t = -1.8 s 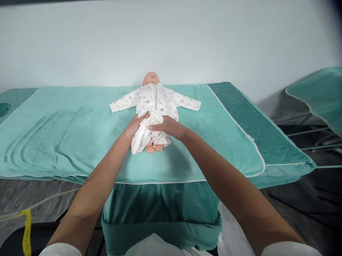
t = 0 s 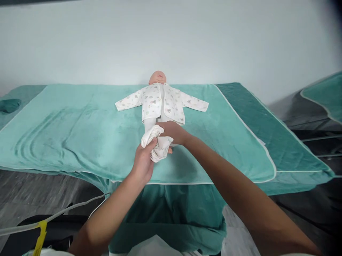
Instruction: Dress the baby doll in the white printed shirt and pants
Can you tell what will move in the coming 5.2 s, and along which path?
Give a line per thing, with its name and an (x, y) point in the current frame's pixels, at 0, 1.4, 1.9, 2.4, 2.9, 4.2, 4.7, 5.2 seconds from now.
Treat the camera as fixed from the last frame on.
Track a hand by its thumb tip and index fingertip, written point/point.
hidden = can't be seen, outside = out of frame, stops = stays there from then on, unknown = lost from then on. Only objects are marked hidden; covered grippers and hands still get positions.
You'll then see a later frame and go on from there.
white printed baby pants: (157, 143) (154, 137) (150, 131) (148, 132) (147, 133) (156, 130) (157, 134) (160, 135)
white printed baby shirt: (162, 102) (162, 102) (162, 102) (162, 102) (162, 102) (162, 102) (162, 102) (162, 94)
left hand: (159, 137)/(163, 134) (145, 131)/(144, 134) (146, 115)/(142, 122) (144, 116)/(140, 124) (141, 138)/(140, 145) (144, 128)/(141, 120) (135, 124)/(139, 127) (153, 112)/(152, 112)
right hand: (156, 137)/(158, 136) (157, 141)/(156, 139) (155, 135)/(156, 134) (154, 140)/(155, 135) (155, 135)/(155, 136) (162, 118)/(162, 115) (178, 123)/(177, 125) (173, 106)/(173, 110)

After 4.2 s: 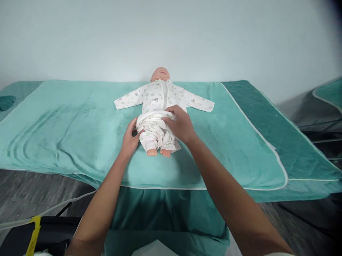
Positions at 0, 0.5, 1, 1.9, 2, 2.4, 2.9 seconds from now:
white printed baby pants: (157, 132) (157, 136) (160, 137) (159, 145) (158, 142) (161, 135) (158, 137)
left hand: (144, 130)/(140, 120) (134, 125)/(138, 129) (154, 112)/(153, 112) (151, 138)/(149, 140) (150, 130)/(149, 132) (155, 122)/(153, 118) (150, 127)/(150, 121)
right hand: (164, 120)/(164, 116) (181, 125)/(180, 127) (176, 106)/(176, 110) (172, 142)/(170, 141) (168, 139)/(165, 138) (169, 111)/(169, 123) (171, 128)/(178, 128)

